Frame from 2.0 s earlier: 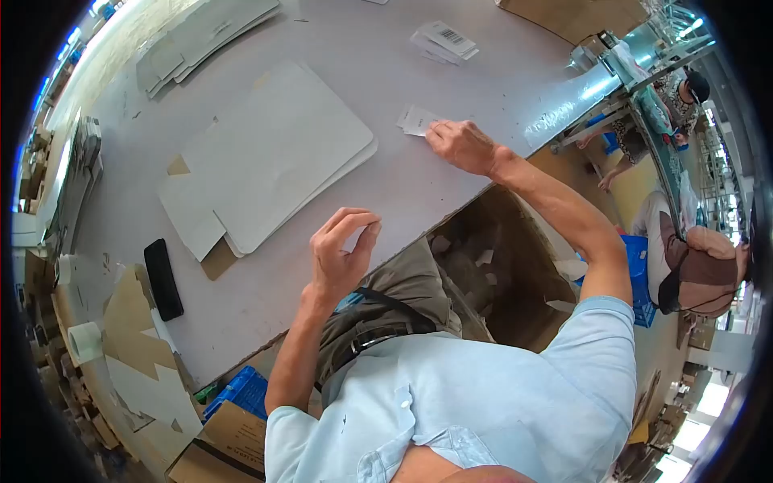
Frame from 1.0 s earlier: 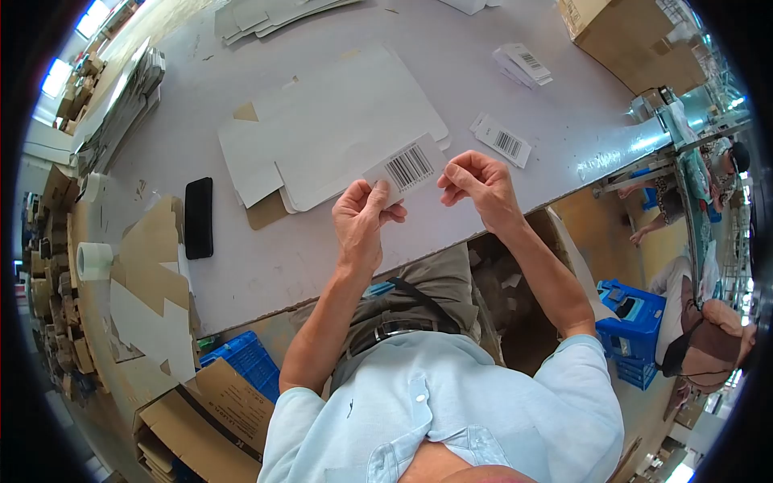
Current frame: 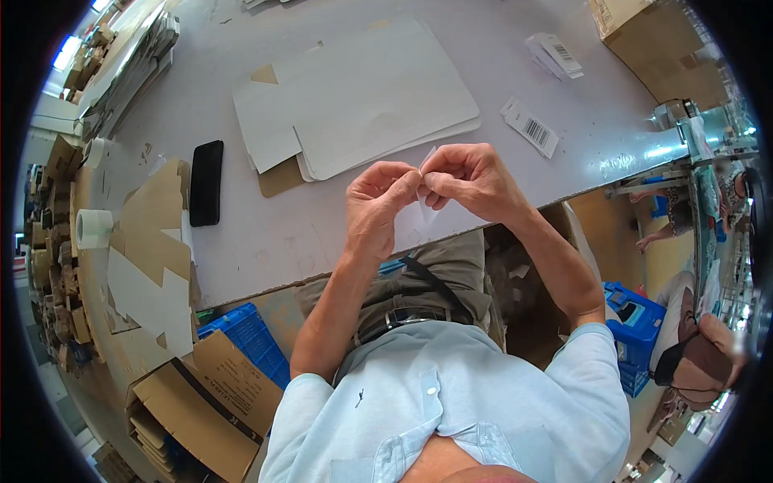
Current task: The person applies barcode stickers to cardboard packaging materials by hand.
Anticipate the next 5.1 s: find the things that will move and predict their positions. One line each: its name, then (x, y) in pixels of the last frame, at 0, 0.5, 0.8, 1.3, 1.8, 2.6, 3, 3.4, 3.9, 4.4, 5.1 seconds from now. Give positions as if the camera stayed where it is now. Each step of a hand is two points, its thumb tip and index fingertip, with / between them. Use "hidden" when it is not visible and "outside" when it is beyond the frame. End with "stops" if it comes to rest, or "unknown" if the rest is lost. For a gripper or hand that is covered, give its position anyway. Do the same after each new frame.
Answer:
white barcode sticker: (424, 193) (432, 206) (436, 199) (434, 190) (431, 173) (394, 155) (370, 142) (381, 130) (371, 110) stops
white sticker backing paper: hidden hidden hidden hidden (446, 175) (498, 303) hidden hidden hidden hidden hidden
left hand: (409, 174)/(412, 171) (415, 178)/(415, 178) (418, 181)/(419, 183) (426, 189)/(422, 178) (411, 174)/(416, 171) (395, 195)/(390, 193) (394, 194)/(385, 184) (354, 138)/(350, 141) (346, 117)/(341, 125) (329, 126)/(322, 136) (357, 162)/(355, 129)
right hand: (430, 177)/(422, 179) (429, 182)/(428, 186) (434, 184)/(432, 189) (432, 185)/(433, 188) (457, 178)/(454, 178) (475, 215)/(475, 214) (406, 160)/(403, 163) (417, 127)/(423, 131) (392, 101)/(407, 106) (408, 100)/(428, 95) (453, 101)/(457, 74)

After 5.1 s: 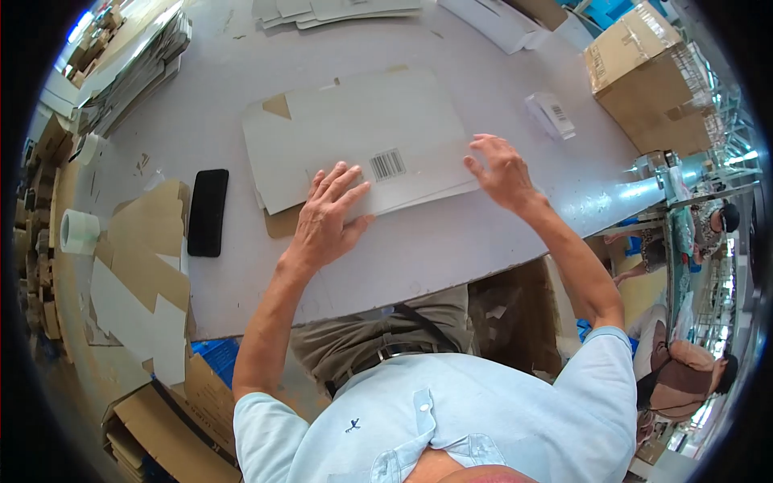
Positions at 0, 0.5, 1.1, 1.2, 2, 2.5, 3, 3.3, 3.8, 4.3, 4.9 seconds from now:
white barcode sticker: (386, 165) (386, 165) (392, 164) (396, 130) (371, 39) (362, 8) (362, 8) (362, 8) (362, 8) hidden hidden
white barcode sticker: (524, 189) (524, 189) (524, 189) (524, 189) (524, 189) (524, 189) (521, 185) (520, 196) (463, 213) (435, 213) (418, 223)
flat white cardboard box blank: (358, 141) (358, 141) (363, 131) (376, 94) (352, 4) (352, 4) (352, 4) (352, 4) (352, 4) (352, 4) hidden
left hand: (369, 215)/(371, 184) (364, 218)/(367, 190) (363, 217)/(364, 192) (371, 226)/(372, 207) (371, 215)/(375, 190) (360, 216)/(369, 193) (430, 234)/(439, 225) (496, 221)/(496, 230) (457, 217)/(460, 223) (427, 226)/(427, 225) (403, 230)/(410, 224)
right hand: (461, 164)/(468, 137) (433, 116)/(444, 103) (460, 139)/(459, 115) (480, 115)/(479, 93) (417, 34)/(418, 33) (535, 200)/(546, 188) (529, 205)/(532, 206) (541, 214)/(543, 212) (513, 220)/(506, 222) (478, 214)/(474, 219) (427, 230)/(419, 231)

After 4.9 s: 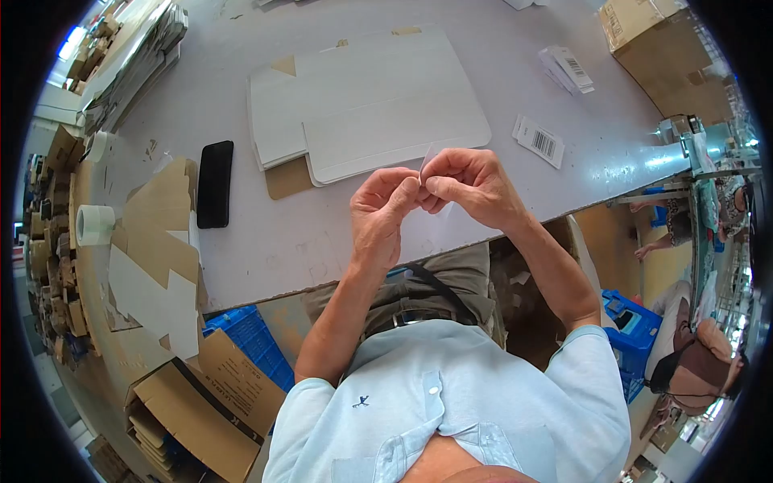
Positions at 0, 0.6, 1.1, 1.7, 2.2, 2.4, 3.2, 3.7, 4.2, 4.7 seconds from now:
white barcode sticker: (424, 175) (411, 173) (413, 176) (414, 179) (416, 186) (410, 180) (405, 175) (413, 178) (402, 158) (402, 157)
white sticker backing paper: hidden hidden hidden hidden hidden hidden hidden (420, 160) (541, 269) hidden
left hand: (405, 181)/(413, 175) (403, 182)/(404, 178) (400, 177)/(405, 183) (399, 179)/(403, 182) (398, 179)/(401, 184) (402, 179)/(403, 179) (396, 180)/(396, 172) (399, 182)/(403, 177) (384, 177)/(389, 175) (407, 204)/(401, 199)
right hand: (430, 179)/(421, 181) (419, 180)/(412, 182) (419, 179)/(413, 184) (418, 183)/(412, 185) (418, 184)/(411, 186) (413, 183)/(410, 186) (411, 182)/(408, 185) (421, 189)/(419, 191) (553, 270)/(549, 279) (439, 211)/(438, 212)

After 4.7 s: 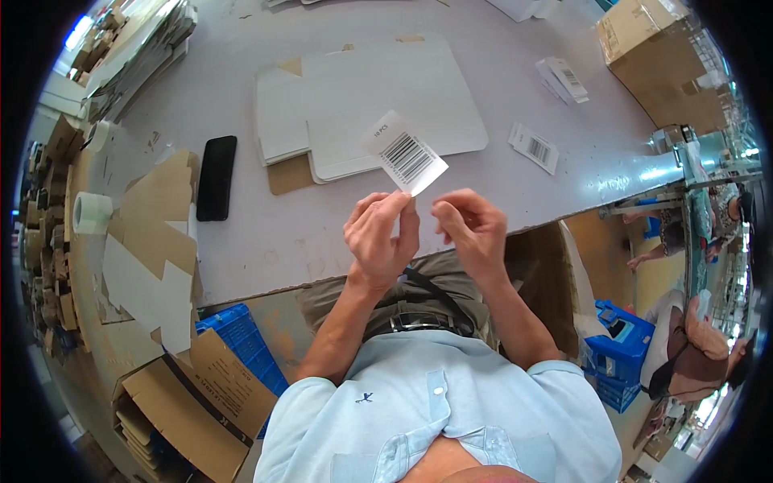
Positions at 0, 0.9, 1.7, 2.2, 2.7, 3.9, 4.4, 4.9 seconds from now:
white barcode sticker: (405, 153) (404, 127) (392, 123) (394, 122) (394, 122) (403, 109) outside outside
flat white cardboard box blank: (371, 106) (371, 106) (371, 106) (371, 106) (371, 106) (363, 72) outside outside
left hand: (408, 198)/(403, 193) (371, 125)/(368, 134) (367, 120)/(360, 129) (385, 151)/(376, 113) (370, 167)/(372, 133) (257, 119)/(253, 109) outside outside
right hand: (438, 206)/(437, 208) (432, 127)/(441, 136) (410, 121)/(427, 129) (407, 162)/(412, 108) (465, 143)/(469, 114) outside (552, 50)/(554, 41) (544, 149)/(548, 131)

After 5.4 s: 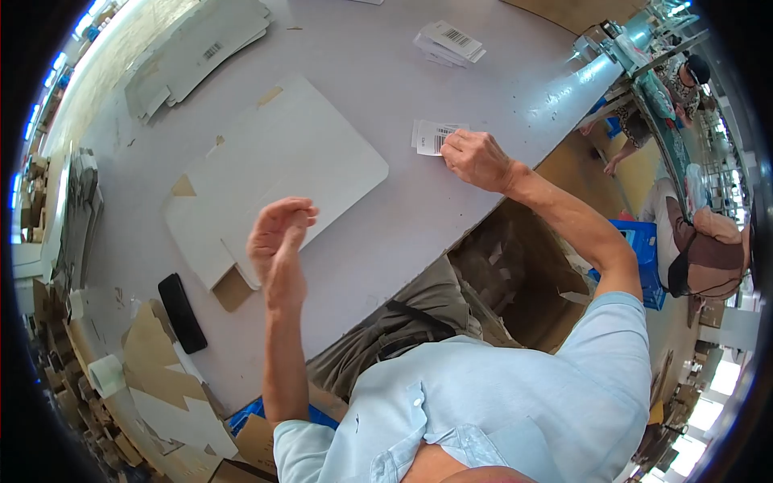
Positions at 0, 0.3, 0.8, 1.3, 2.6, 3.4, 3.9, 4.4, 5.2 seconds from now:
white barcode sticker: (440, 140) (412, 172) (336, 220) (320, 252) (319, 286) (326, 288) (320, 272) (310, 275) (308, 260)
left hand: (299, 213)/(300, 202) (356, 202)/(382, 208) (304, 252)/(312, 251) (322, 279)/(312, 270) (291, 280)/(292, 274) (296, 282)/(297, 280) (297, 279)/(301, 278) (300, 288)/(294, 279) (305, 282)/(304, 279)
right hand: (452, 154)/(456, 155) (438, 182)/(434, 177) (377, 217)/(375, 218) (328, 270)/(331, 271) (303, 276)/(299, 280) (308, 281)/(307, 283) (313, 278)/(310, 282) (306, 282)/(306, 285) (305, 285)/(309, 278)

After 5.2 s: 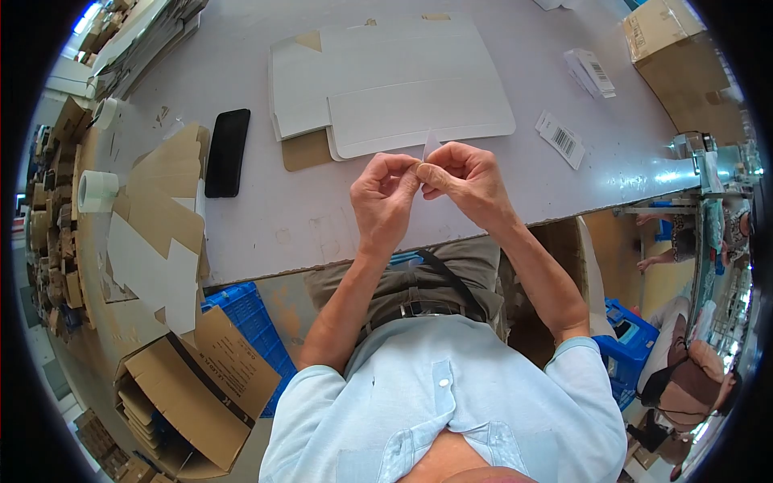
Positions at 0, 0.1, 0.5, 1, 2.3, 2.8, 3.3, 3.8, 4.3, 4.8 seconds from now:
white barcode sticker: (430, 151) (432, 151) (427, 160) (430, 135) (422, 151) (414, 99) stops
white sticker backing paper: hidden hidden (437, 148) (556, 230) hidden hidden hidden hidden hidden hidden
left hand: (419, 167)/(418, 164) (418, 168)/(417, 163) (410, 164)/(415, 162) (395, 149)/(402, 146) (387, 144)/(371, 130) (390, 97)/(381, 102) (390, 101)/(382, 109) (393, 113)/(379, 92) (394, 151)/(399, 115) (393, 145)/(390, 111)
right hand: (424, 167)/(423, 166) (427, 167)/(425, 169) (439, 164)/(436, 169) (573, 249)/(570, 252) (465, 159)/(461, 164) (438, 96)/(450, 107) (438, 95)/(450, 108) (437, 111)/(453, 73) (466, 146)/(469, 109) (486, 74)/(490, 54)

